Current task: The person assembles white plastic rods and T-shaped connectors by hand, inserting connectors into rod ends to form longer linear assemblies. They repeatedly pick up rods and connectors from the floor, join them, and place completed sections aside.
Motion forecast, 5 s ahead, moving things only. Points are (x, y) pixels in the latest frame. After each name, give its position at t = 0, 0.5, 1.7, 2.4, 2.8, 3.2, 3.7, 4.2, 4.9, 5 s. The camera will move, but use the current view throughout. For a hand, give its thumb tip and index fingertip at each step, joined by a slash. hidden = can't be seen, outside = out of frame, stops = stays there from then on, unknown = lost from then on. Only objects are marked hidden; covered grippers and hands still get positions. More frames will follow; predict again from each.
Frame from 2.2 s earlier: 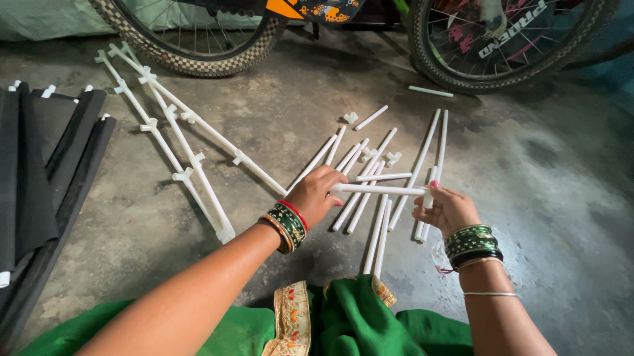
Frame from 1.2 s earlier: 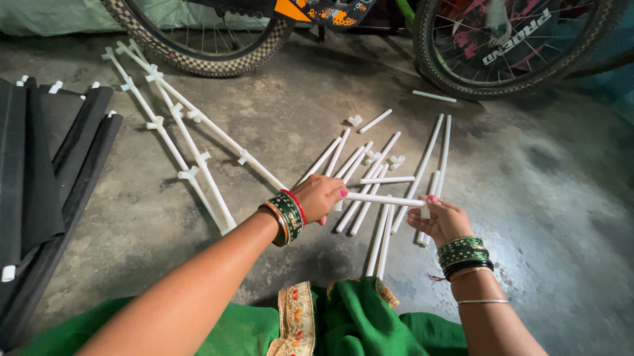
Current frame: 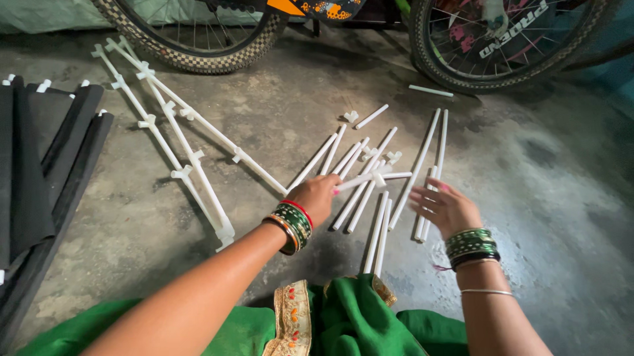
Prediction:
white plastic rod: (352, 183) (339, 181) (331, 181) (335, 190) (324, 194) (317, 195) (320, 194) (310, 193) (267, 192) (269, 195)
white T-shaped connector: hidden hidden hidden hidden (261, 198) (255, 191) (262, 187) (251, 193) (224, 192) (227, 199)
white T-shaped connector: (378, 175) (364, 172) (359, 169) (372, 185) (371, 192) (368, 200) (373, 203) (357, 195) hidden hidden
white plastic rod: (389, 176) (389, 176) (384, 171) (424, 192) (429, 191) (425, 197) (420, 204) (405, 189) (374, 193) (371, 191)
left hand: (331, 189)/(337, 185) (327, 187)/(326, 183) (323, 188)/(330, 178) (334, 193)/(346, 182) (340, 193)/(343, 187) (336, 197)/(338, 193) (340, 200)/(343, 195) (329, 195)/(336, 184) (340, 199)/(339, 195) (338, 200)/(334, 194)
right hand: (443, 189)/(429, 183) (414, 210)/(417, 203) (388, 175)/(388, 171) (393, 188)/(390, 175) (396, 195)/(397, 186) (395, 202)/(394, 196) (396, 208)/(394, 203) (404, 192)/(404, 189) (380, 198)/(382, 195) (375, 195)/(377, 192)

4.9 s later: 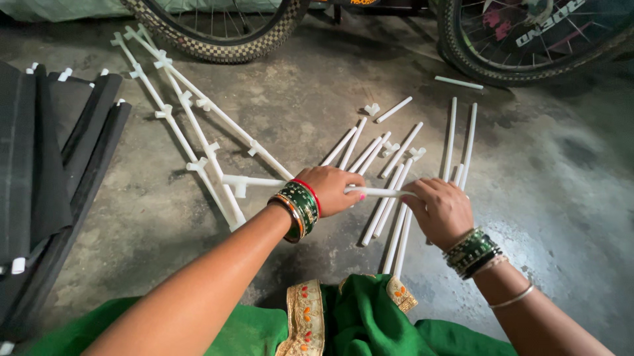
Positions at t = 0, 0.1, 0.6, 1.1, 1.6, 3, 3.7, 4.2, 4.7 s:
white plastic rod: (282, 184) (284, 188) (251, 191) (254, 195) (257, 200) (277, 188) (276, 195) (278, 192) (277, 186)
white T-shaped connector: (238, 183) (240, 190) (211, 210) (213, 214) (219, 220) (229, 194) (231, 201) (233, 198) (230, 188)
white plastic rod: (401, 194) (397, 190) (350, 143) (347, 147) (355, 140) (408, 181) stops
white T-shaped connector: (390, 148) (390, 148) (390, 148) (390, 143) (400, 145) (469, 181) stops
left hand: (360, 195)/(358, 191) (358, 196)/(354, 189) (318, 162)/(311, 161) (314, 168)/(309, 166) (319, 164)/(316, 161) (368, 185)/(369, 182) (366, 185)/(375, 183) stops
right hand: (404, 196)/(406, 192) (398, 192)/(400, 188) (406, 185)/(410, 161) (396, 160)/(389, 138) (408, 147)/(401, 150) (474, 186)/(469, 177) (476, 177)/(472, 171) (470, 178)/(470, 172) (470, 175)/(469, 171)

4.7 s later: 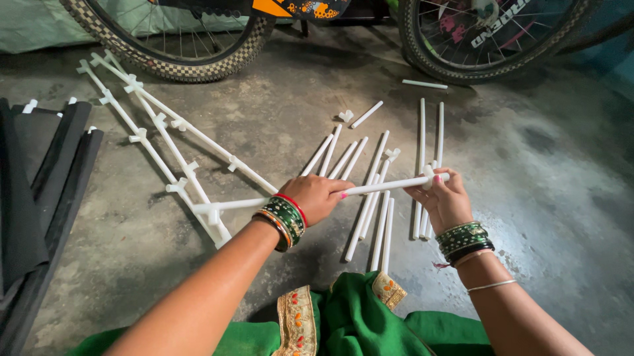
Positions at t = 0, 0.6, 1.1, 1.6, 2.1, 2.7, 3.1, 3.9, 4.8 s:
white plastic rod: (256, 203) (258, 207) (254, 212) (252, 202) (252, 217) (248, 193) (251, 193) (247, 187) (229, 227)
white T-shaped connector: (209, 210) (209, 211) (214, 223) (207, 208) (217, 230) (201, 198) (203, 195) (199, 191) (196, 253)
white plastic rod: (380, 187) (380, 195) (375, 183) (378, 189) (372, 182) (369, 185) (369, 196) (363, 185) (318, 144)
white T-shaped connector: (431, 177) (431, 186) (428, 173) (431, 185) (428, 167) (424, 183) (421, 194) (418, 180) (347, 114)
left hand: (343, 194)/(352, 187) (351, 204)/(357, 195) (335, 195)/(340, 192) (349, 197)/(343, 195) (335, 193)/(335, 199) (336, 189)/(330, 190) (340, 199)/(336, 193) (334, 188)/(328, 187) (296, 166)/(290, 174)
right hand: (436, 174)/(435, 171) (431, 180)/(431, 183) (438, 169)/(426, 169) (436, 181)/(431, 183) (432, 171)/(426, 152) (430, 172)/(425, 180) (421, 178)/(424, 194) (430, 172)/(425, 184) (401, 177)/(401, 176)

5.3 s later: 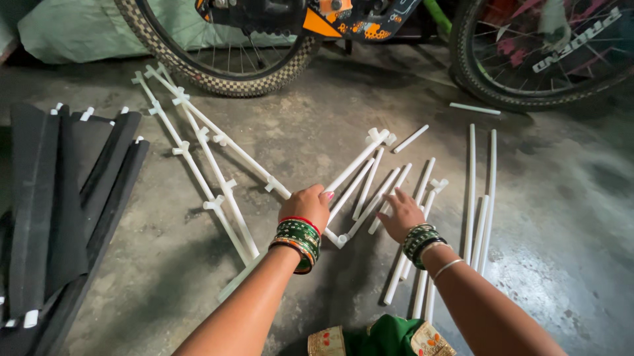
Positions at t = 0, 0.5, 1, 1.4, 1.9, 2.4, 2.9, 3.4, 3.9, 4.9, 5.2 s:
white plastic rod: (256, 265) (270, 251) (268, 246) (267, 243) (265, 240) (269, 244) (259, 295) (260, 288) (261, 264) (264, 258) (262, 246)
white T-shaped connector: (228, 291) (242, 274) (242, 266) (243, 259) (238, 261) (237, 266) (213, 315) (214, 305) (218, 274) (223, 270) (212, 254)
white plastic rod: (349, 170) (367, 168) (351, 148) (356, 158) (354, 166) (387, 169) (414, 244) (410, 252) (403, 243) (410, 238) (405, 240)
white T-shaped connector: (377, 136) (396, 138) (371, 116) (381, 132) (381, 137) (428, 139) (478, 224) (470, 239) (462, 235) (470, 230) (466, 238)
white plastic rod: (411, 138) (411, 138) (414, 136) (411, 156) (403, 162) (513, 188) (579, 259) (550, 253) (531, 231) (543, 226) (528, 241)
white plastic rod: (369, 183) (369, 183) (380, 194) (364, 209) (377, 213) stops
white plastic rod: (374, 203) (380, 203) (381, 210) (375, 211) (390, 219) stops
white plastic rod: (390, 198) (392, 198) (391, 208) (400, 216) (411, 219) stops
left hand: (326, 191)/(322, 199) (343, 190)/(338, 195) (334, 172)/(328, 181) (337, 176)/(331, 184) (337, 181)/(330, 188) (356, 191)/(351, 191) (372, 258)/(369, 255) (367, 261)/(364, 258) (364, 252)/(364, 250) (374, 249)/(368, 247) (379, 255)/(366, 253)
right hand: (379, 214)/(385, 193) (381, 201)/(391, 183) (391, 160)/(393, 154) (392, 180)/(398, 182) (412, 183)/(428, 178) (471, 188)/(469, 190) (518, 228)/(511, 228) (492, 230)/(487, 231) (481, 229)/(475, 228) (504, 220)/(494, 223) (490, 229)/(485, 231)

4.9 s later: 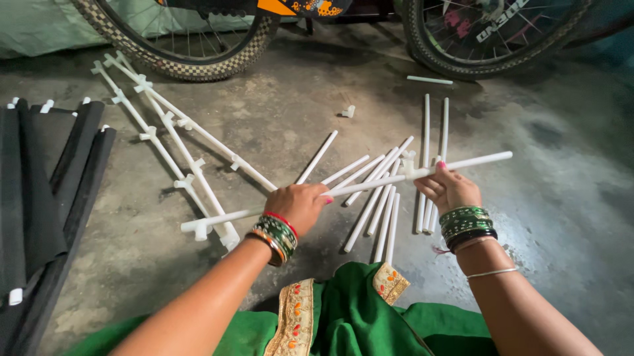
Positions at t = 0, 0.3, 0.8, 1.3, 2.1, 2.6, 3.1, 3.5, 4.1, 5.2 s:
white plastic rod: (236, 216) (232, 205) (236, 219) (235, 201) (239, 203) (242, 204) (211, 225) (202, 218) (188, 244) (200, 224)
white T-shaped connector: (198, 227) (186, 214) (200, 231) (189, 210) (223, 238) (205, 212) (164, 239) (145, 229) (134, 276) (151, 240)
white T-shaped connector: hidden hidden hidden hidden hidden hidden (258, 214) (259, 210) (233, 222) hidden
white plastic rod: (364, 186) (360, 188) (358, 187) (361, 183) (358, 190) (354, 185) (324, 194) (323, 198) (295, 184) (318, 188)
white T-shaped connector: (412, 172) (409, 179) (405, 171) (410, 174) (417, 168) (407, 173) (364, 182) (370, 188) (326, 163) (360, 171)
white plastic rod: (469, 162) (460, 177) (466, 156) (462, 170) (478, 152) (470, 166) (424, 170) (422, 184) (366, 144) (412, 159)
white T-shaped connector: (408, 155) (408, 155) (408, 155) (408, 155) (408, 155) (408, 155) (408, 155) (408, 155) (407, 156) (464, 165)
left hand: (330, 194)/(326, 194) (334, 197)/(323, 197) (324, 197)/(318, 203) (332, 192)/(319, 192) (324, 213)/(332, 201) (313, 196)/(320, 187) (324, 198)/(323, 192) (335, 199)/(324, 201) (300, 184)/(295, 186) (323, 188)/(325, 185)
right hand: (443, 164)/(436, 168) (434, 174)/(430, 177) (441, 163)/(435, 160) (438, 169)/(435, 169) (437, 164)/(433, 158) (426, 173)/(421, 167) (400, 178)/(391, 174) (400, 184)/(396, 189) (403, 181)/(409, 159) (475, 159)/(466, 162)

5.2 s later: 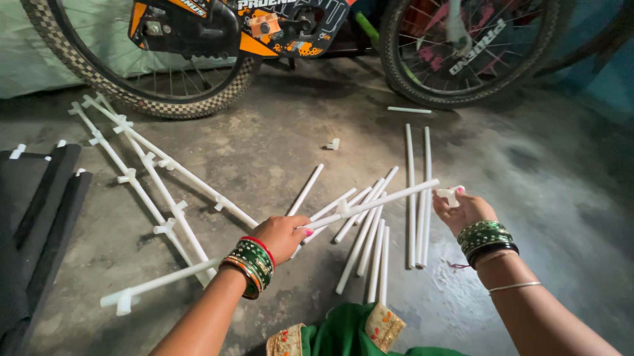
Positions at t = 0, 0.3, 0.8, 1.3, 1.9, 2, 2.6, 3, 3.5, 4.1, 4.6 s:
white plastic rod: (176, 276) (184, 266) (189, 270) (186, 262) (172, 241) (174, 246) (177, 254) (176, 241) (181, 252) (180, 244) (168, 301)
white T-shaped connector: (120, 299) (127, 282) (137, 288) (131, 279) (103, 253) (109, 259) (126, 270) (111, 252) (132, 265) (122, 256) (119, 327)
white T-shaped connector: hidden hidden hidden hidden (241, 237) (234, 238) (229, 243) (237, 236) (231, 244) (235, 238) (214, 284)
white plastic rod: (302, 228) (308, 231) (307, 231) (308, 228) (303, 226) (297, 227) (295, 223) (297, 225) (294, 229) (295, 227) (267, 259)
white T-shaped connector: (345, 210) (356, 217) (354, 213) (354, 211) (355, 218) (346, 215) (343, 209) (348, 215) (342, 216) (342, 215) (312, 227)
white plastic rod: (396, 196) (407, 208) (402, 202) (403, 203) (401, 217) (394, 212) (396, 198) (395, 214) (393, 208) (390, 211) (364, 212)
white T-shaped connector: (449, 195) (455, 198) (452, 191) (453, 193) (442, 217) (438, 211) (446, 190) (443, 210) (443, 199) (436, 204) (413, 187)
left hand: (308, 228)/(310, 224) (317, 232)/(318, 226) (318, 230)/(322, 222) (318, 231)/(322, 220) (319, 230)/(323, 221) (311, 228)/(317, 219) (306, 225)/(307, 217) (311, 228)/(311, 222) (304, 227)/(307, 223) (305, 227)/(305, 222) (326, 232)/(329, 218)
right hand: (459, 189)/(451, 192) (465, 193)/(456, 192) (458, 186)/(450, 183) (458, 189)/(451, 187) (442, 209)/(439, 208) (440, 203)/(439, 203) (459, 181)/(446, 179) (448, 193)/(450, 205) (446, 185)/(437, 188) (442, 192)/(435, 191) (421, 191)/(414, 171)

